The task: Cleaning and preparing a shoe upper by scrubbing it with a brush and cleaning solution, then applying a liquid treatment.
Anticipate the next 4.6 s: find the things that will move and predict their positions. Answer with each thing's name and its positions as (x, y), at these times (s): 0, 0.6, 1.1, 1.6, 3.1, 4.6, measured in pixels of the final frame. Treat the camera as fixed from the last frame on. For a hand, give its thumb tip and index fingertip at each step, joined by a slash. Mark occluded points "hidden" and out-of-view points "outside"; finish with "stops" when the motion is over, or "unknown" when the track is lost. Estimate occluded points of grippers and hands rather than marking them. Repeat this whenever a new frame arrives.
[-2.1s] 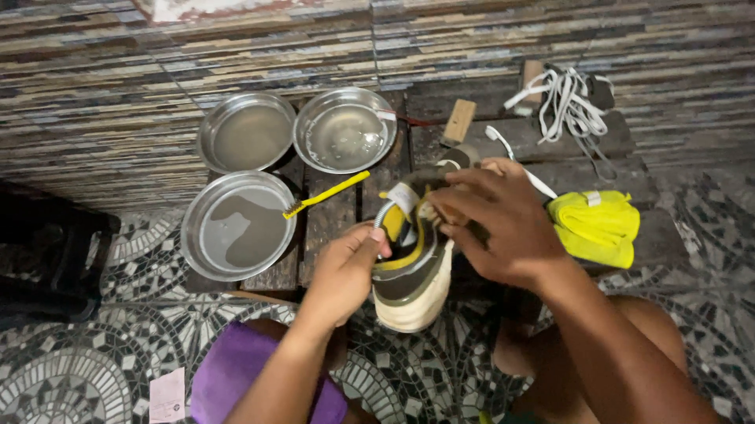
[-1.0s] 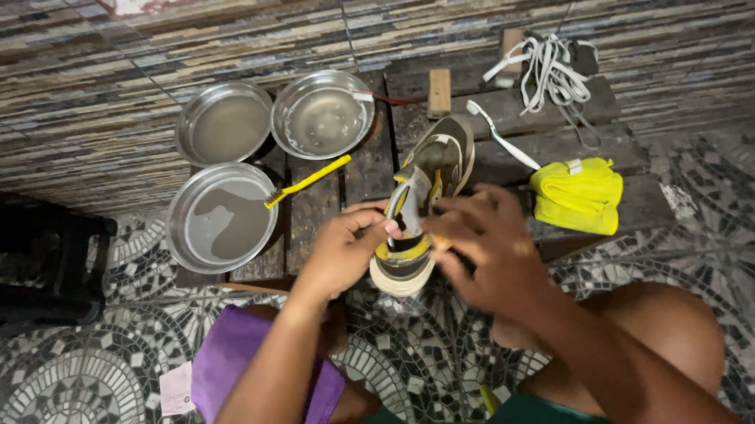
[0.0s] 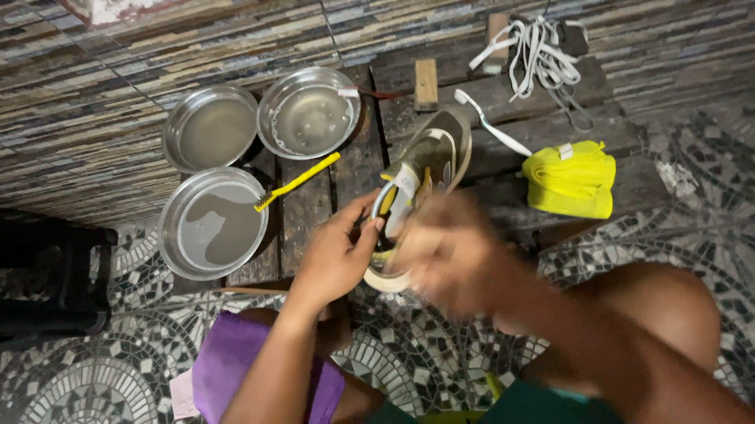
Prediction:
olive sneaker with blue N logo: (419, 188) (424, 185) (414, 196) (402, 195) (389, 190) (387, 184)
wooden scrub brush: (415, 245) (418, 248) (428, 202) (443, 164) (415, 184) (371, 237)
left hand: (377, 225)/(382, 195) (375, 218)/(380, 193) (371, 217)/(378, 192) (352, 208)/(361, 194) (358, 182)/(351, 199) (355, 184)/(353, 202)
right hand: (418, 286)/(399, 276) (420, 265)/(410, 258) (428, 245)/(416, 226) (418, 209)/(418, 204) (399, 225)/(393, 207) (351, 271)/(340, 261)

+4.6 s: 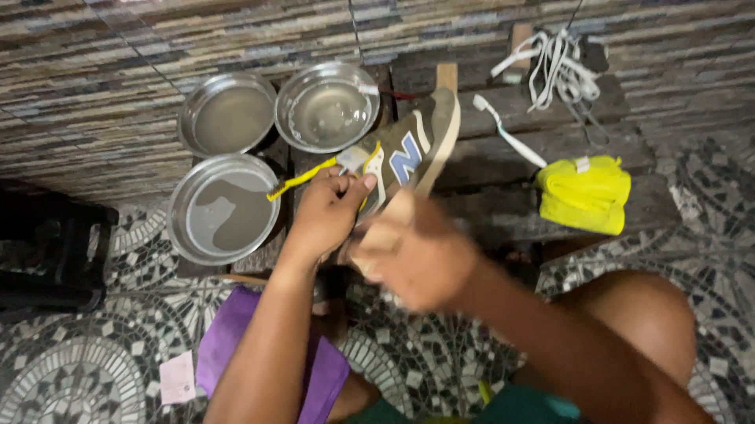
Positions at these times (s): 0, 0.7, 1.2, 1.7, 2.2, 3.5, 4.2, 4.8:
wooden scrub brush: (385, 233) (390, 228) (428, 169) (418, 204) (390, 215) (436, 139) (435, 147) (378, 236)
left hand: (369, 181)/(365, 199) (369, 179)/(366, 199) (367, 178)/(364, 196) (371, 180)/(368, 199) (363, 184)/(371, 186) (375, 193)/(376, 178) stops
right hand: (363, 266)/(352, 255) (382, 249)/(377, 241) (410, 208)/(412, 208) (404, 232)/(400, 228) (379, 250)/(368, 237) (413, 180)/(406, 160) (408, 203)/(394, 181) (413, 201)/(410, 187)

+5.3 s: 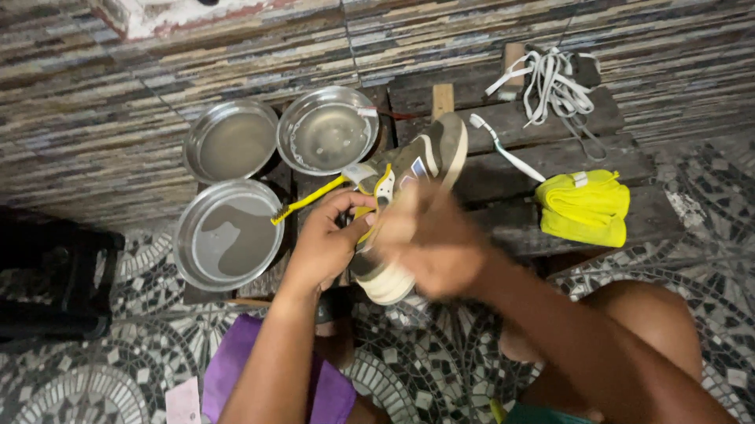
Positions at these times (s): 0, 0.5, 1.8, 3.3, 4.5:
olive sneaker with blue N logo: (406, 194) (407, 216) (421, 199) (406, 223) (402, 218)
wooden scrub brush: (399, 226) (441, 177) (389, 246) (442, 183) (436, 184)
right hand: (390, 248)/(394, 239) (402, 225)/(402, 201) (384, 280)/(365, 271) (413, 228)/(414, 212) (407, 229)/(415, 223)

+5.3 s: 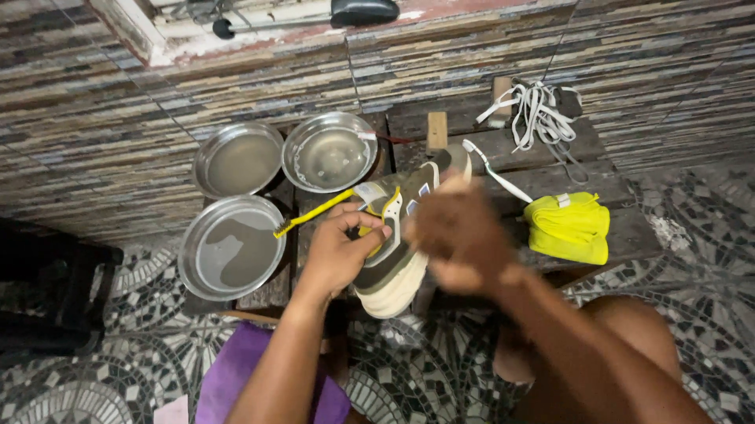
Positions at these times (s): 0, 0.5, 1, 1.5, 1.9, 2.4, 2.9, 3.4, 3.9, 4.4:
olive sneaker with blue N logo: (403, 230) (402, 223) (403, 216) (390, 224) (400, 229) (401, 222) (406, 219) (402, 227) (394, 227) (414, 214)
wooden scrub brush: (434, 210) (416, 240) (386, 265) (408, 203) (436, 204) (400, 256) (377, 279) (424, 221) (418, 203) (375, 262)
left hand: (385, 231)/(381, 224) (374, 225)/(371, 223) (372, 225)/(371, 224) (370, 226)/(372, 221) (371, 225)/(371, 222) (373, 225)/(373, 224) (377, 226)/(375, 229) (376, 227)/(375, 225) (372, 226)/(375, 218) (372, 235)/(380, 221)
right hand: (425, 242)/(417, 242) (401, 276)/(398, 264) (393, 280)/(381, 284) (400, 247)/(390, 239) (414, 245)/(412, 235) (391, 280)/(387, 274) (367, 298)/(366, 295) (407, 247)/(406, 244) (391, 237)/(382, 226) (383, 295)/(369, 288)

